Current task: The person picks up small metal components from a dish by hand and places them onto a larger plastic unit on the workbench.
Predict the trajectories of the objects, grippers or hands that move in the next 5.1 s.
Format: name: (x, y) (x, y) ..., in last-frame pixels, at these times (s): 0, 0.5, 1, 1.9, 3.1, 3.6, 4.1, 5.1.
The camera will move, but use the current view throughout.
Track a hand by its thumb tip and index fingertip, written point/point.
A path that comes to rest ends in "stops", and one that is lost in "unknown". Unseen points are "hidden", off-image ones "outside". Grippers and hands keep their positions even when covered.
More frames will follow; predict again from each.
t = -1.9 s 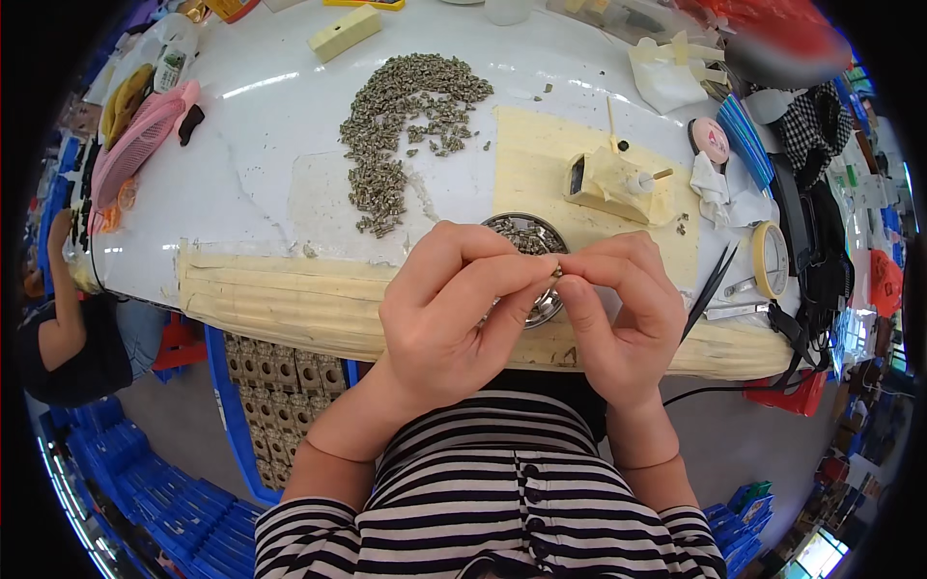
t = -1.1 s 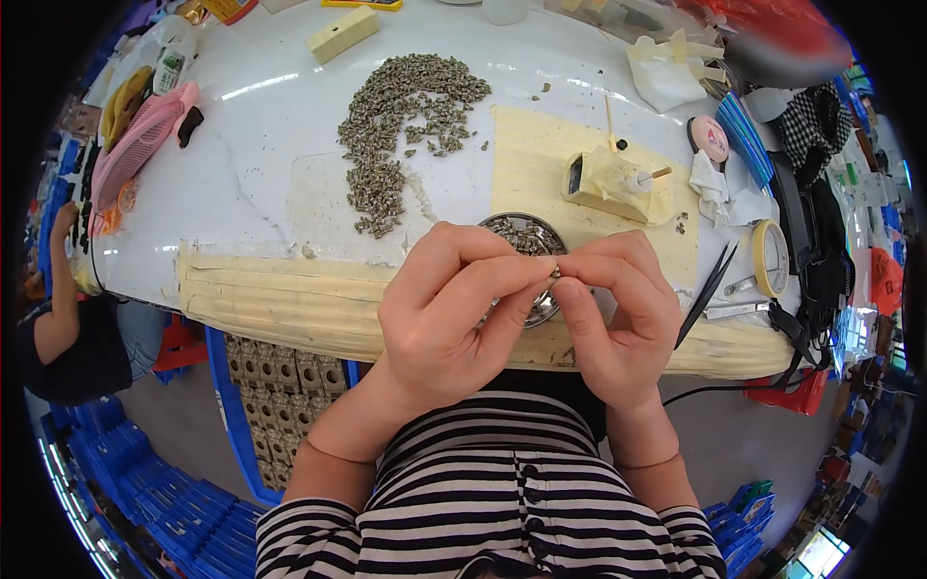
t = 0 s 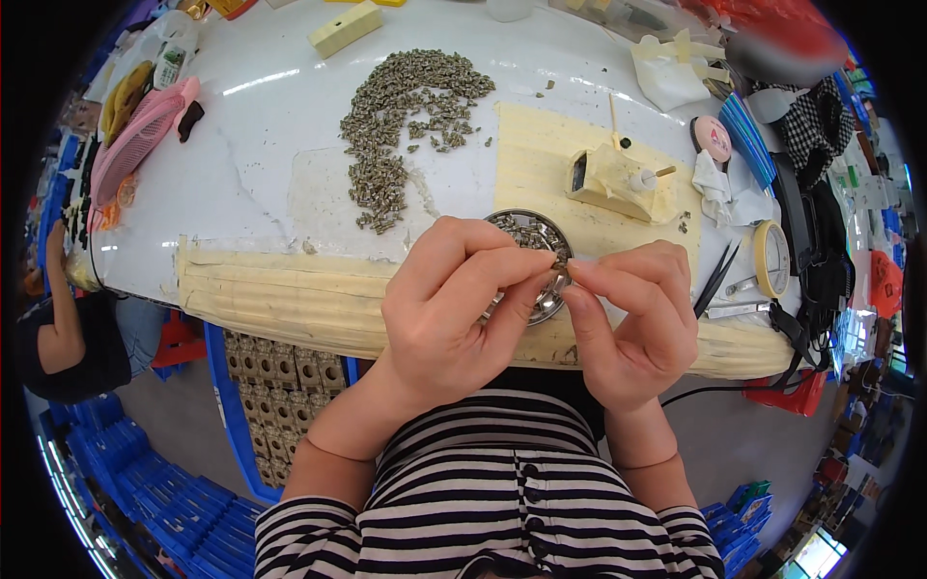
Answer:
small metal component: (558, 265) (560, 271) (557, 263) (558, 266) (562, 270) (558, 261) (565, 268) (508, 281)
left hand: (532, 268)/(540, 254) (536, 273)/(545, 260) (531, 266)/(537, 253) (529, 269)/(542, 257) (535, 272)/(542, 259) (534, 271)/(536, 257) (537, 270)/(549, 260) (486, 293)/(497, 277)
right hand: (558, 288)/(578, 267) (548, 289)/(562, 263) (556, 290)/(572, 269) (554, 282)/(572, 267) (558, 282)/(565, 261) (555, 285)/(564, 253) (560, 282)/(571, 259) (568, 277)/(578, 255)

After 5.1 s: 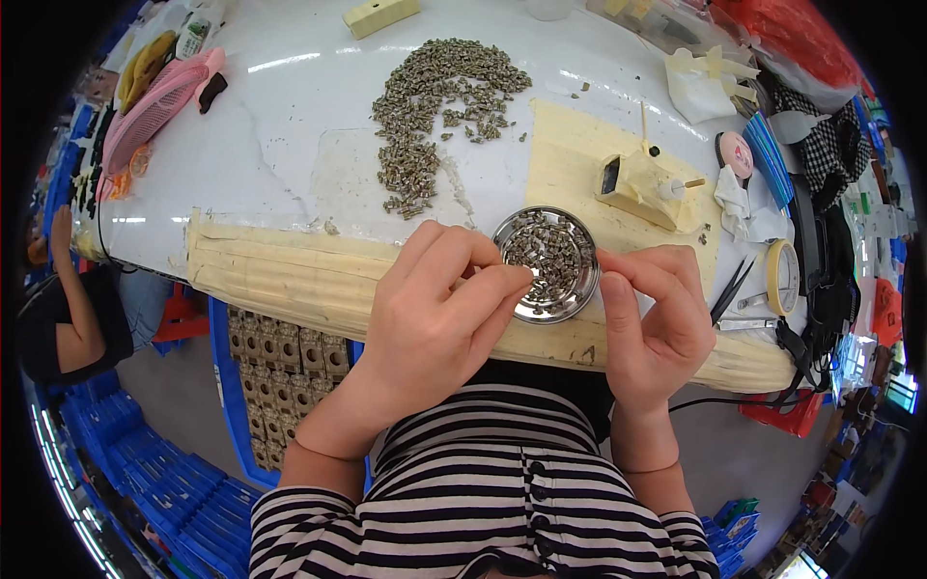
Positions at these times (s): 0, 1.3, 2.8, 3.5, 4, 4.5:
small metal component: hidden (434, 181) (559, 256) (563, 273) stops
left hand: (508, 287)/(523, 272) (421, 199)/(419, 189) (535, 266)/(538, 192) (547, 286)/(558, 251) (539, 284)/(542, 255) (539, 285)/(549, 261)
right hand: (592, 277)/(604, 256) (591, 280)/(600, 261) (560, 267)/(573, 248) (559, 282)/(566, 257) (565, 276)/(574, 267) (566, 271)/(580, 277)

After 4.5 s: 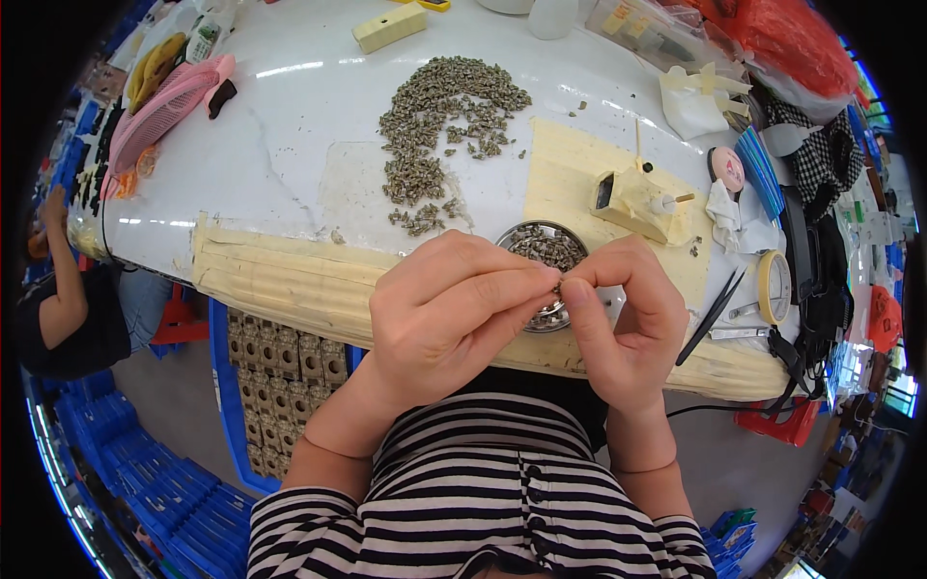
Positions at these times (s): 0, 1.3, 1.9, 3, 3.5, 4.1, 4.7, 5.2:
small metal component: (558, 287) (556, 282) (559, 283) (557, 270) (554, 263) (561, 265) (561, 272) (556, 274)
left hand: (536, 295)/(546, 272) (538, 292)/(545, 271) (542, 293)/(554, 275) (538, 282)/(542, 259) (532, 273)/(535, 249) (533, 269)/(539, 251) (536, 275)/(544, 257) (534, 281)/(542, 262)
right hand: (562, 282)/(575, 288) (559, 290)/(564, 269) (559, 291)/(567, 277) (559, 287)/(570, 270) (558, 285)/(564, 258) (562, 282)/(572, 256) (559, 283)/(572, 263) (558, 284)/(569, 266)

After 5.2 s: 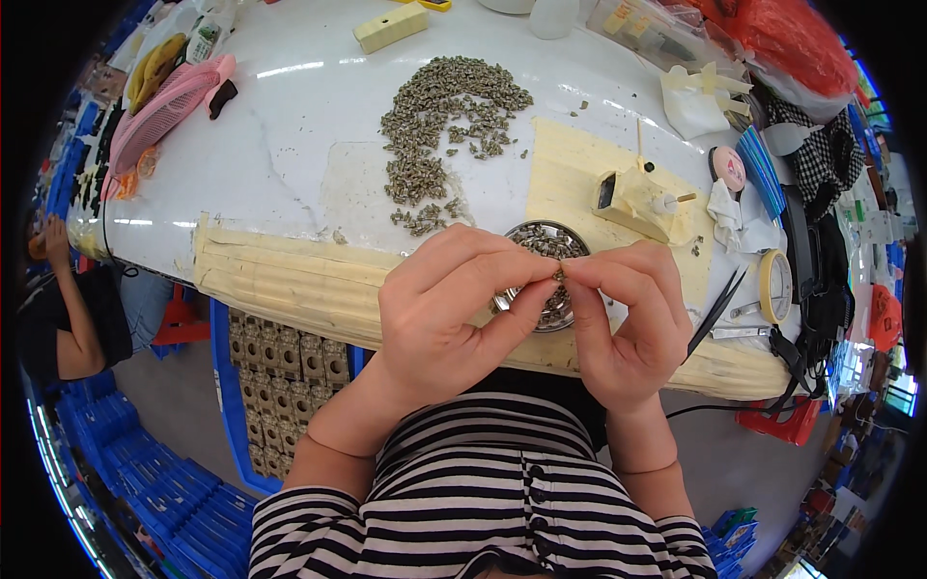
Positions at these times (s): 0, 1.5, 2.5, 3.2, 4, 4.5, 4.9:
needle tool with tan handle: (682, 198) (629, 267) stops
right hand: (561, 284)/(571, 265) (656, 267)/(644, 243) (646, 268)/(640, 246) (648, 259)/(641, 247) (644, 265)/(642, 254) stops

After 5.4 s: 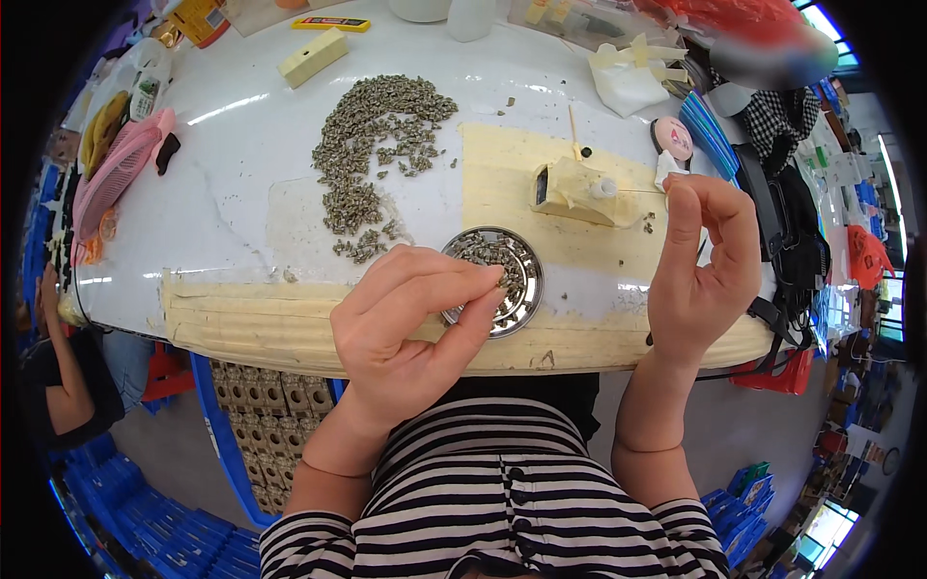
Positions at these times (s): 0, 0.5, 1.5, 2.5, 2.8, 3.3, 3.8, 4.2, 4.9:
small metal component: (504, 279) (509, 281) (520, 278) (523, 289) (520, 280) (528, 281) (527, 304) (525, 280) (527, 275)
needle tool with tan handle: (660, 191) (620, 183) stops
left hand: (487, 293)/(491, 274) (491, 298)/(500, 275) (494, 297)/(506, 278) (506, 299)/(501, 283) (498, 287)/(497, 272) (505, 300)/(509, 279) (508, 314)/(508, 295) (503, 287)/(504, 272) (501, 291)/(503, 274)
right hand: (671, 186)/(678, 196) (528, 284)/(524, 271) (523, 283)/(530, 275) (528, 289)/(525, 282) (521, 292)/(531, 276) (529, 291)/(537, 283) (525, 297)/(522, 296) (529, 285)/(535, 277) (534, 281)/(542, 274)

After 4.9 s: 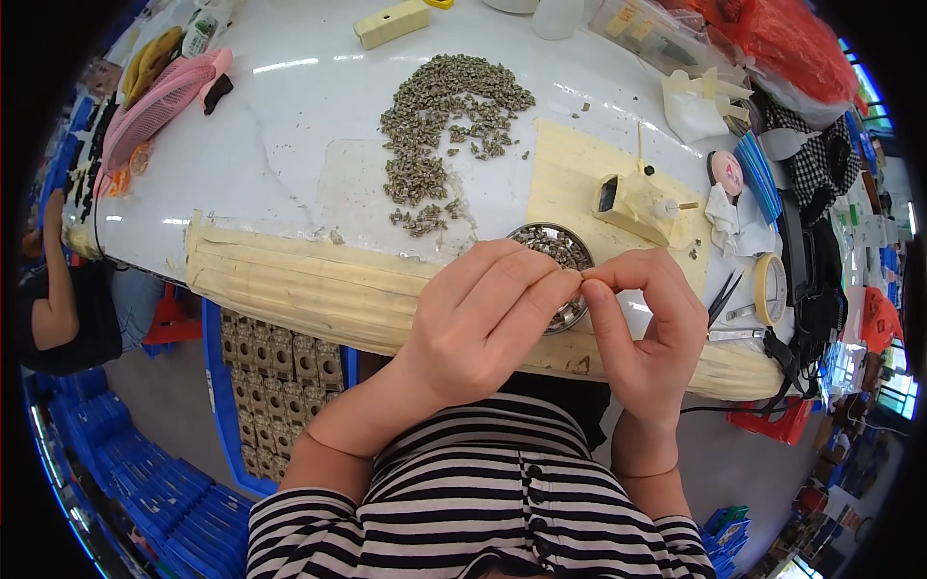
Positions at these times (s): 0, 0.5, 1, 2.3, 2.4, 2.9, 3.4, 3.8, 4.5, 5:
small metal component: (582, 278) (583, 299) (585, 306) (583, 302) (582, 303) (572, 282) (577, 281) (582, 303) (579, 295) (584, 292)
left hand: (552, 289)/(563, 272) (561, 308)/(567, 293) (562, 312)/(571, 296) (560, 307)/(568, 293) (558, 308)/(566, 294) (551, 288)/(557, 277) (555, 289)/(563, 274) (553, 310)/(566, 290) (553, 297)/(564, 285) (554, 302)/(567, 285)
right hand: (587, 284)/(597, 279) (585, 293)/(578, 294) (587, 296)/(570, 292) (587, 291)/(574, 292) (585, 291)/(571, 290) (582, 294)/(574, 280) (576, 292)/(583, 280) (586, 294)/(575, 290) (578, 300)/(583, 293) (586, 294)/(590, 291)

